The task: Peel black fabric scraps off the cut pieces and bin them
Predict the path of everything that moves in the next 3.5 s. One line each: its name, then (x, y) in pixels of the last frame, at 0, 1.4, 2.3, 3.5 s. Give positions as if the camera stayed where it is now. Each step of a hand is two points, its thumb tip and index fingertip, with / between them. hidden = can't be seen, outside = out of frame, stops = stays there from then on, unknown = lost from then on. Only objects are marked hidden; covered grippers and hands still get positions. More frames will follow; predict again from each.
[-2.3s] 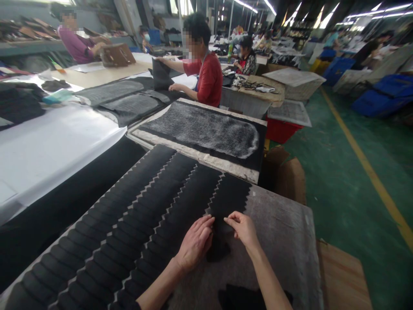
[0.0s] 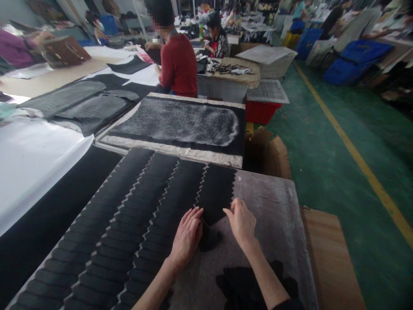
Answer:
black triangular fabric piece: (210, 239) (206, 221) (209, 221) (210, 221)
left hand: (199, 225)/(205, 223) (192, 221)/(192, 216) (200, 233)/(202, 218) (202, 234)/(204, 218)
right hand: (228, 209)/(232, 210) (214, 214)/(214, 218) (216, 213)/(218, 220) (217, 213)/(219, 218)

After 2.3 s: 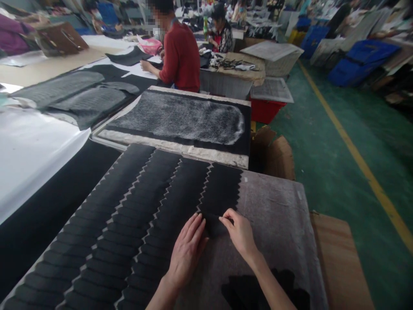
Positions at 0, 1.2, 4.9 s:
right hand: (222, 217)/(224, 224) (223, 217)/(225, 223) (313, 140)/(290, 144)

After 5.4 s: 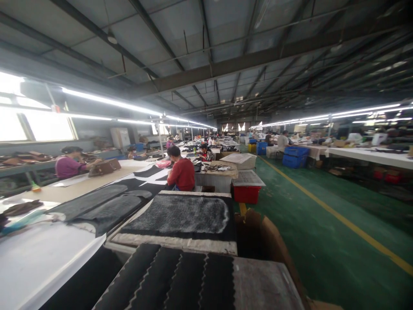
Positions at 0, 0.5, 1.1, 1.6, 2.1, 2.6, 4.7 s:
right hand: (235, 230)/(234, 231) outside outside outside outside outside outside

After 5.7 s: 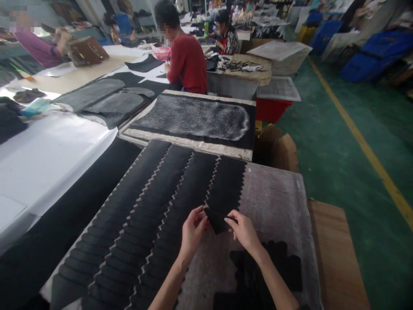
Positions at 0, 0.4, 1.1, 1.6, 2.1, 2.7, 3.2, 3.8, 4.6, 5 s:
black triangular fabric piece: hidden hidden hidden hidden hidden hidden (262, 267) (280, 265) (254, 260) (236, 257)
left hand: (208, 216)/(204, 208) (207, 219)/(206, 212) (210, 228)/(215, 215) (212, 229)/(215, 214) (212, 229)/(216, 215) (216, 231)/(221, 218) (218, 233)/(221, 221) (244, 275)/(241, 254) outside/(246, 299) outside/(243, 301)
right hand: (227, 218)/(228, 222) (226, 215)/(227, 218) (225, 213)/(227, 216) (226, 212)/(227, 214) (226, 212)/(227, 215) (234, 216)/(239, 215) (248, 282)/(263, 259) (293, 296)/(284, 284) (250, 278)/(260, 295) (239, 276)/(243, 287)

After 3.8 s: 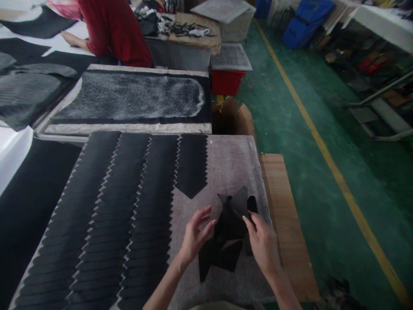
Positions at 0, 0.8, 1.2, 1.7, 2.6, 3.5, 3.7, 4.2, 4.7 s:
black triangular fabric piece: (237, 204) (220, 208) (204, 212) (186, 207) (187, 197) (185, 193) stops
bunch of black fabric pieces: (219, 246) (214, 244) (211, 245) (200, 244) (184, 229) (182, 216) stops
left hand: (213, 221)/(211, 208) (211, 248)/(216, 235) (209, 253)/(214, 237) (200, 233)/(202, 222) (181, 211)/(184, 204) (174, 201)/(175, 196) (174, 202)/(176, 197) (177, 203)/(176, 195) (179, 201)/(176, 193)
right hand: (245, 219)/(241, 214) (217, 221)/(226, 228) (209, 223)/(213, 228) (192, 210)/(193, 212) (196, 189)/(196, 192) (195, 187)/(195, 190) stops

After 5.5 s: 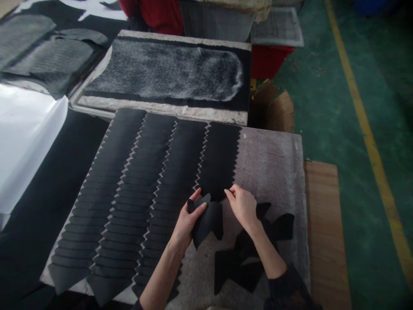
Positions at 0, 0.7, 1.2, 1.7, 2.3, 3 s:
bunch of black fabric pieces: (206, 220) (207, 223) (206, 238) (191, 237) (191, 238) (193, 233)
black triangular fabric piece: hidden hidden (220, 217) (224, 214) (212, 205) (211, 203)
left hand: (206, 203)/(198, 190) (208, 208)/(201, 192) (214, 227)/(209, 213) (197, 226)/(194, 219) (196, 227)/(197, 209) (199, 223)/(200, 206)
right hand: (227, 190)/(231, 196) (232, 202)/(235, 199) (221, 215)/(225, 224) (228, 211)/(233, 210) (216, 202)/(221, 202) (217, 201)/(222, 203)

